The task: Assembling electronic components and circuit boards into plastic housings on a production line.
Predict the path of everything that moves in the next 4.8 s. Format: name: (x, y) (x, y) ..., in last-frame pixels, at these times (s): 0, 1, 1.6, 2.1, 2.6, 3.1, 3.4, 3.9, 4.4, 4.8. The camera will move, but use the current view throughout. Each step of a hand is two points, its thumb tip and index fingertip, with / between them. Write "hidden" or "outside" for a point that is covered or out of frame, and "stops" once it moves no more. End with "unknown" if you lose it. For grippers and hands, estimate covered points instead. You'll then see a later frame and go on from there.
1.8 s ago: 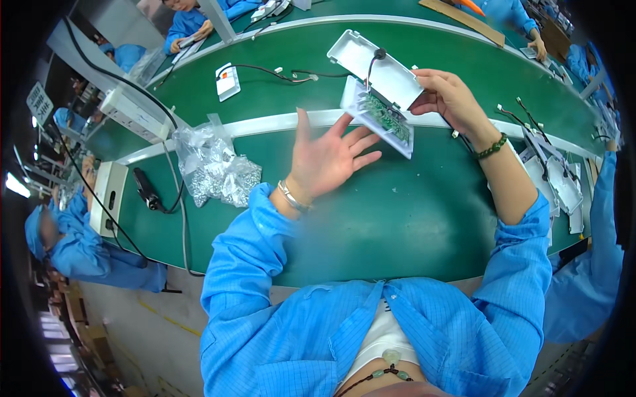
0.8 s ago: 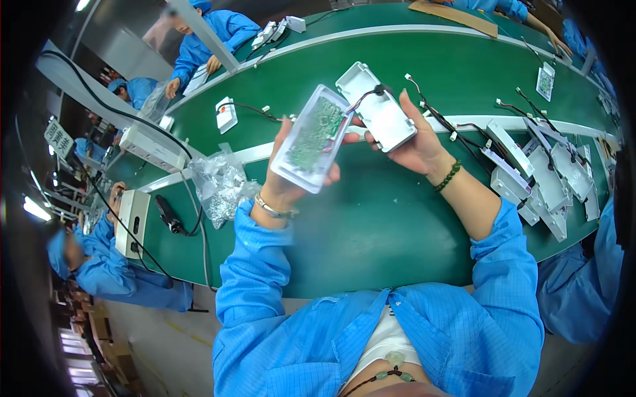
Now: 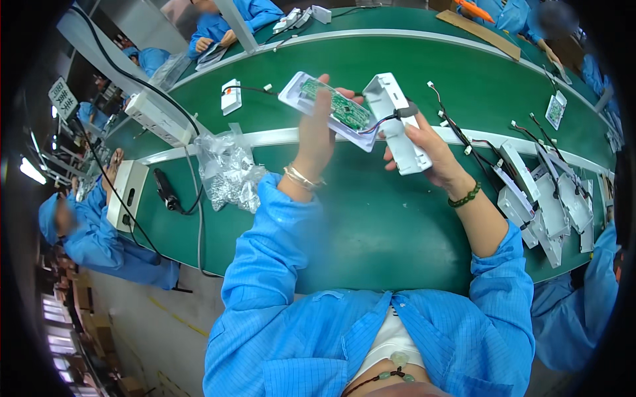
white housing with wired circuit board panel: (366, 117) (377, 127) (382, 133) (404, 148) (414, 125) (302, 80) (276, 82) stops
white housing with wired circuit board panel: (519, 172) (519, 172) (519, 172) (519, 172) (519, 172) (519, 172) (520, 172) (529, 114) (390, 138) (371, 149)
left hand: (320, 89)/(329, 80) (402, 122)/(388, 101) (408, 143)/(405, 126) (421, 167)/(422, 140) (422, 167)/(400, 152) (302, 85)/(284, 85) (333, 95)/(319, 72) (437, 170)/(433, 118) (379, 135)/(384, 109) (334, 135)/(360, 120)
right hand: (410, 122)/(394, 102) (390, 133)/(384, 93) (414, 147)/(415, 120) (388, 72)/(388, 109) (421, 52)/(411, 85) (540, 109)/(536, 111) (517, 164)/(531, 155) (517, 116)/(532, 108) (395, 111)/(403, 95) (408, 138)/(396, 142)

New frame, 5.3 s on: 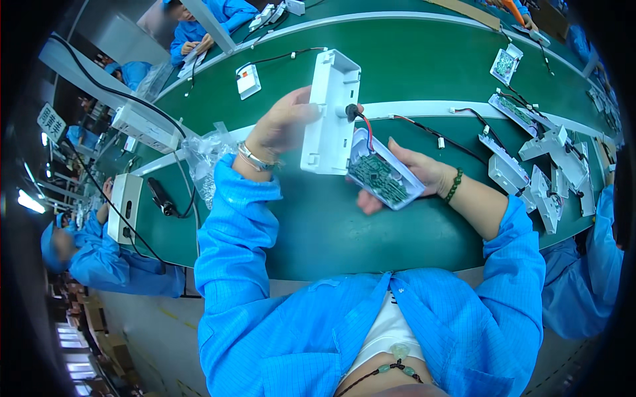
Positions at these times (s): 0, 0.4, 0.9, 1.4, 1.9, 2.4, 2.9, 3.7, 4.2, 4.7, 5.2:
white housing with wired circuit board panel: (353, 139) (396, 162) (401, 125) (393, 144) (354, 99) (392, 91) (392, 87) (401, 94) (418, 136) (433, 110) (418, 101)
left hand: (315, 112)/(346, 89) (360, 150)/(425, 144) (340, 187)/(386, 176) (381, 163)/(390, 115) (346, 111)/(362, 103) (375, 84)/(381, 76) (383, 83)/(372, 62) (434, 149)/(387, 64) (431, 197)/(433, 145) (427, 156)/(404, 138) (422, 141)/(407, 106)
right hand: (393, 137)/(357, 174) (402, 116)/(362, 144) (409, 140)/(380, 118) (391, 152)/(399, 126) (410, 88)/(403, 70) (400, 76)/(408, 48) (398, 71)/(405, 45) (419, 94)/(408, 51) (442, 56)/(417, 85) (466, 40)/(441, 66) (435, 33)/(421, 64)

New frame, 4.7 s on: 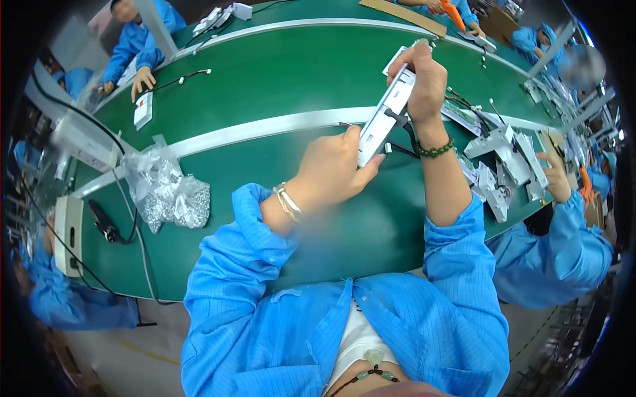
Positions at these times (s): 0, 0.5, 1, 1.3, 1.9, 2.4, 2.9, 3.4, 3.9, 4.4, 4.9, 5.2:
white housing with wired circuit board panel: (386, 115) (368, 106) (342, 117) (260, 50) (201, 94) stops
white housing with wired circuit board panel: (491, 192) (491, 192) (491, 192) (491, 192) (482, 198) (437, 101) (305, 14) (316, 43) (356, 93) (347, 101) (340, 90) (338, 90)
white housing with wired circuit board panel: (457, 167) (457, 167) (457, 167) (457, 167) (457, 167) (390, 173) (369, 193) stops
left hand: (380, 161)/(356, 144) (374, 146)/(358, 111) (343, 127)/(332, 110) (247, 55)/(254, 55) (256, 85)/(244, 65) (337, 130)/(350, 131) (220, 80)/(252, 75) (317, 103)/(298, 67) (303, 87)/(322, 82) (343, 96)/(332, 71) (330, 76)/(308, 55) (332, 75)/(315, 57)
right hand: (428, 48)/(396, 72) (394, 40)/(375, 69) (362, 40)/(352, 79) (458, 75)/(458, 58) (478, 204)/(480, 170) (491, 44)/(461, 48) outside outside/(316, 8) (382, 48)/(348, 43) (359, 49)/(340, 42) (354, 82)/(358, 49) (344, 90)/(365, 50)

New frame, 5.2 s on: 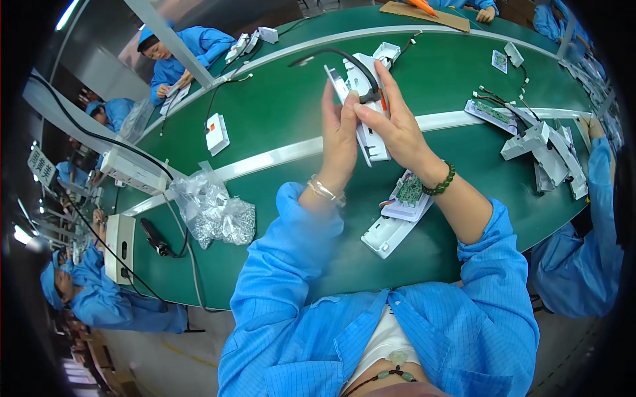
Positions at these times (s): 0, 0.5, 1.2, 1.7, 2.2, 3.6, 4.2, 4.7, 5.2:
white housing with wired circuit board panel: (360, 111) (366, 116) (366, 119) (359, 122) (365, 119) (367, 119) (383, 131) (376, 146) (393, 141)
left hand: (350, 98)/(334, 81) (348, 105)/(347, 80) (362, 109)/(341, 80) (356, 102)/(343, 79) (413, 148)/(347, 82) (408, 157)/(356, 88) (431, 183)/(380, 95) (425, 182)/(400, 110) (430, 186)/(410, 115)
right hand: (363, 112)/(379, 67) (373, 107)/(375, 69) (376, 114)/(373, 73) (373, 118)/(372, 78) (402, 145)/(381, 93) (402, 97)/(387, 51) (377, 115)/(372, 66) (404, 97)/(368, 76) (412, 67)/(373, 82)

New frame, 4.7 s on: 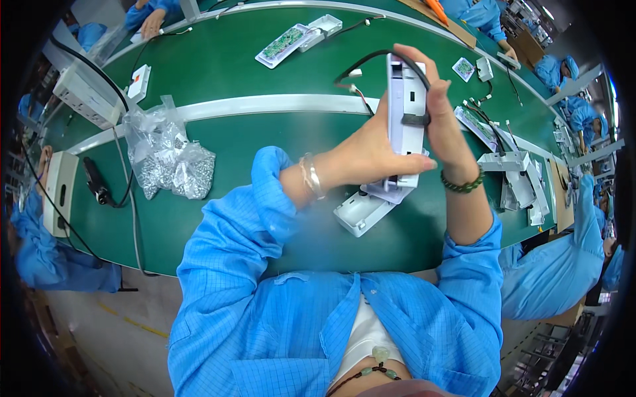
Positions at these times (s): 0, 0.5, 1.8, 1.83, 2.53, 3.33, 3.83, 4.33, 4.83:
white housing with wired circuit board panel: (406, 119) (419, 119) (430, 82) (429, 79) (412, 104) (336, 41) (163, 56) stops
white housing with wired circuit board panel: (298, 40) (298, 40) (298, 40) (298, 40) (298, 40) (298, 40) (242, 40) (303, 34) (413, 61)
left hand: (429, 169)/(414, 92) (428, 175)/(420, 100) (413, 109)/(383, 61) (419, 121)/(382, 61) (406, 153)/(401, 89) (329, 72)/(314, 65) (238, 40)/(214, 21) (302, 49)/(297, 5) (397, 151)/(399, 121)
right hand: (448, 84)/(400, 48) (453, 59)/(399, 56) (429, 89)/(405, 46) (444, 98)/(406, 49) (423, 40)/(395, 70) (413, 0)/(374, 11) (399, 64)/(401, 70) (343, 82)/(339, 77) (399, 35)/(391, 43)

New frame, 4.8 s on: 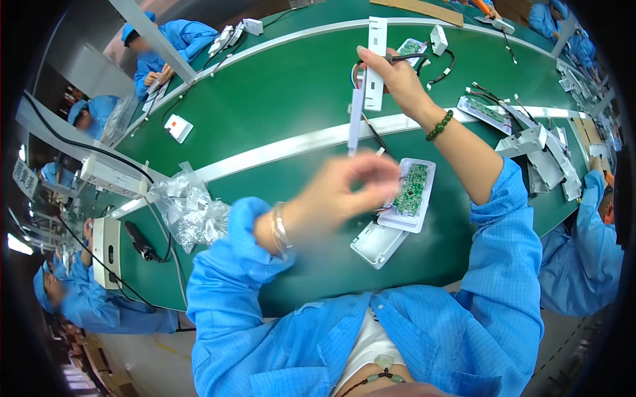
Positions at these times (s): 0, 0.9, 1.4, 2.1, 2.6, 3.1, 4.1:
white housing with wired circuit board panel: (368, 84) (318, 115) (318, 129) (352, 130) (353, 179) (340, 141) (223, 101)
white housing with wired circuit board panel: (425, 46) (425, 46) (425, 46) (425, 46) (425, 46) (425, 46) (381, 46)
left hand: (388, 177)/(386, 143) (298, 91)/(323, 96) (328, 97)/(347, 94) (355, 126)/(361, 114) (397, 170)/(394, 156) (390, 158)/(363, 147) (306, 108)/(288, 90)
right hand: (361, 53)/(362, 61) (323, 90)/(337, 56) (344, 93)/(336, 68) (348, 101)/(344, 88) (339, 72)/(351, 107) (367, 28)/(368, 62) (391, 37)/(402, 46)

